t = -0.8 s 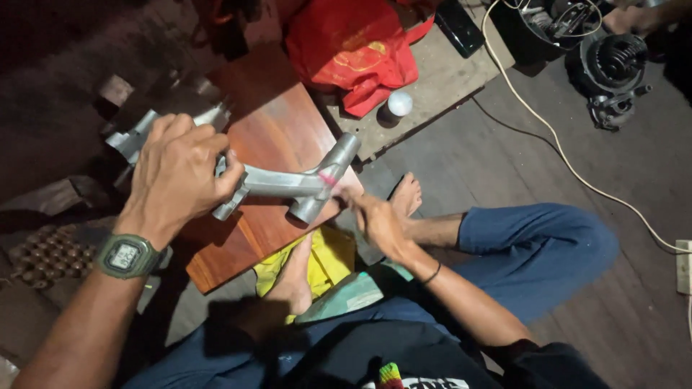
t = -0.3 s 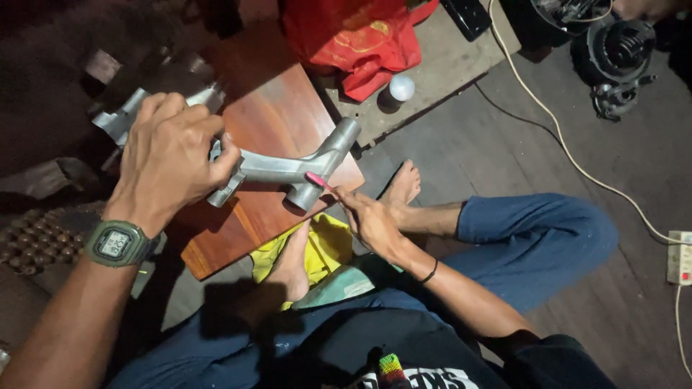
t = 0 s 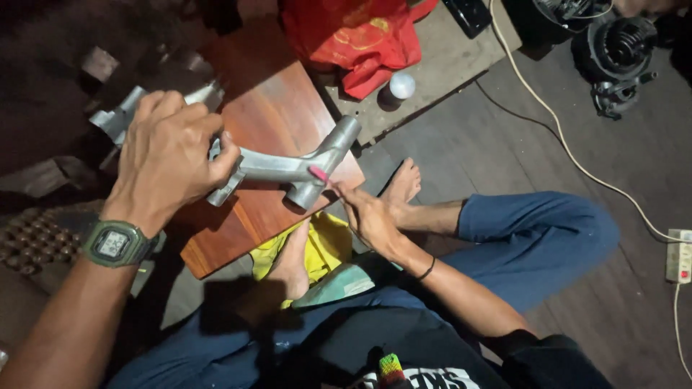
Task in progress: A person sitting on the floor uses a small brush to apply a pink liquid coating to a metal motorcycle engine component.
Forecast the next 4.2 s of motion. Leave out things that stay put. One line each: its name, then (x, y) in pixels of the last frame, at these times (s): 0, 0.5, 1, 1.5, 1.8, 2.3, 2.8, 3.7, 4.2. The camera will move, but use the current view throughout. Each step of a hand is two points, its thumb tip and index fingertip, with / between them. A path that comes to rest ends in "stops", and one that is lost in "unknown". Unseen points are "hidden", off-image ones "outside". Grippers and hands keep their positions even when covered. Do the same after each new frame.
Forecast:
small pink brush: (330, 183) (349, 161) (334, 185) (348, 159) (341, 171) (342, 158) (333, 179) (348, 161) (343, 166)
right hand: (346, 200)/(335, 183) (360, 180)/(352, 161) (349, 202)/(337, 185) (359, 177)/(352, 159) (353, 188)/(346, 171) (355, 178)/(347, 160) (350, 199)/(338, 181) (363, 178)/(352, 160) (360, 186)/(348, 168)

